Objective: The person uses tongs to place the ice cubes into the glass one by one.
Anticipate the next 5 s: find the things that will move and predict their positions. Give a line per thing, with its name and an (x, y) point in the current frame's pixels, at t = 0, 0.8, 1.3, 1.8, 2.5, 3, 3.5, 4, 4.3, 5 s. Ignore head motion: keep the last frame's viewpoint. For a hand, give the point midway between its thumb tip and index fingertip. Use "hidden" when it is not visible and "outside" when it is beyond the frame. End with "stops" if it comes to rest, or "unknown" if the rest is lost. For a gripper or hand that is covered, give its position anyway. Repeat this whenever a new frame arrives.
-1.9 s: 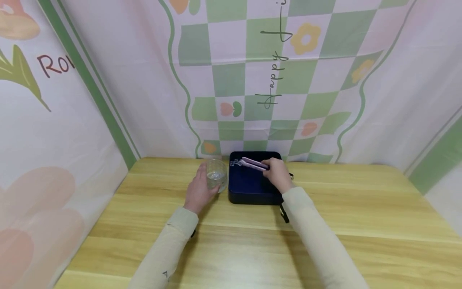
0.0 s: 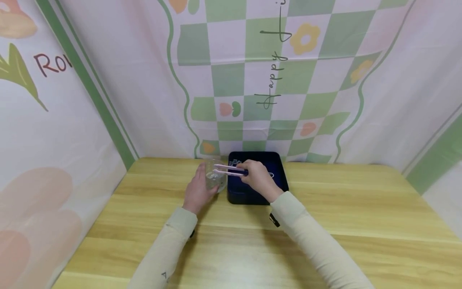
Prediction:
pink and dark blue tongs: (232, 170) (233, 167) (243, 161) (250, 161) (249, 166) (247, 166) (246, 166) (245, 167) (247, 167) (252, 162)
right hand: (248, 173) (249, 169) (259, 163) (268, 163) (268, 168) (266, 168) (264, 169) (263, 169) (265, 169) (270, 164)

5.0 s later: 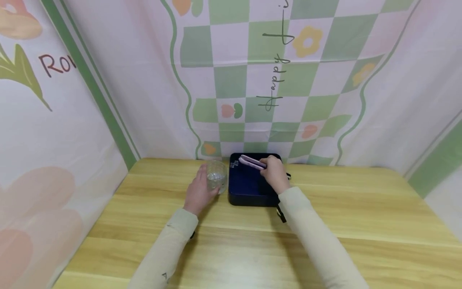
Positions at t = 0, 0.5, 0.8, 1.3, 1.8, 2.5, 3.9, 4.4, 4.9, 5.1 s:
pink and dark blue tongs: (253, 163) (244, 160) (236, 164) (233, 170) (233, 172) (234, 168) (251, 163) (249, 166) stops
clear ice cube: (242, 159) (229, 155) (221, 160) (217, 169) (217, 171) hidden hidden hidden hidden hidden
right hand: (271, 166) (261, 162) (253, 166) (250, 172) (249, 174) (251, 171) (268, 166) (266, 168) stops

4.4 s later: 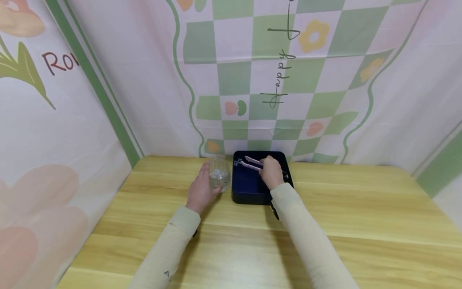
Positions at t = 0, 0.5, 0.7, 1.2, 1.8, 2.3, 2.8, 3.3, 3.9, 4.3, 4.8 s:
pink and dark blue tongs: (253, 164) (250, 164) (250, 164) (249, 165) (250, 168) (253, 168) (257, 164) (255, 159) (240, 165) (236, 169) (234, 168)
clear ice cube: (240, 161) (240, 161) (240, 161) (239, 162) (240, 165) (242, 166) (245, 161) (240, 155) (225, 163) (220, 168) (218, 172)
right hand: (270, 166) (268, 166) (268, 166) (267, 166) (267, 168) (270, 169) (276, 165) (273, 161) (258, 167) (252, 170) (251, 170)

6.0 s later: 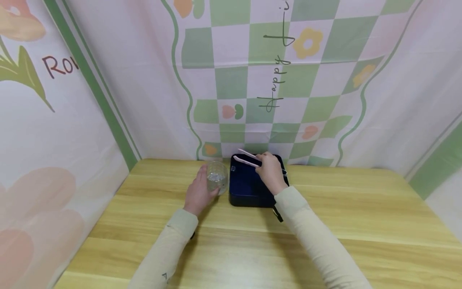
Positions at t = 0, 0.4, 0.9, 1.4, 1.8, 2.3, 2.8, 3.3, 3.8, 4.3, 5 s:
pink and dark blue tongs: (248, 159) (250, 166) (248, 170) (245, 170) (244, 171) (244, 172) (246, 172) (251, 168) (250, 163) (239, 165) (231, 173)
clear ice cube: (233, 169) (233, 169) (233, 169) (233, 169) (233, 169) (233, 169) (236, 169) (239, 165) (236, 159) (223, 161) (216, 171)
right hand: (266, 162) (267, 168) (265, 172) (263, 172) (261, 172) (260, 173) (263, 174) (268, 171) (268, 166) (256, 167) (248, 175)

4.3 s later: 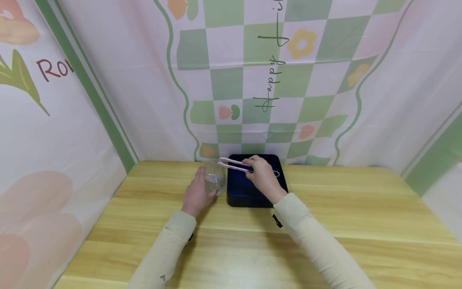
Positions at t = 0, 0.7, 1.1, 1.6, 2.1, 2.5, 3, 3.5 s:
pink and dark blue tongs: (236, 165) (228, 174) (228, 174) (230, 173) (233, 171) (236, 169) (251, 161) (279, 158)
clear ice cube: (220, 161) (213, 172) (213, 172) (213, 176) hidden hidden hidden hidden
right hand: (253, 168) (245, 175) (245, 175) (247, 175) (250, 173) (254, 171) (269, 164) (295, 163)

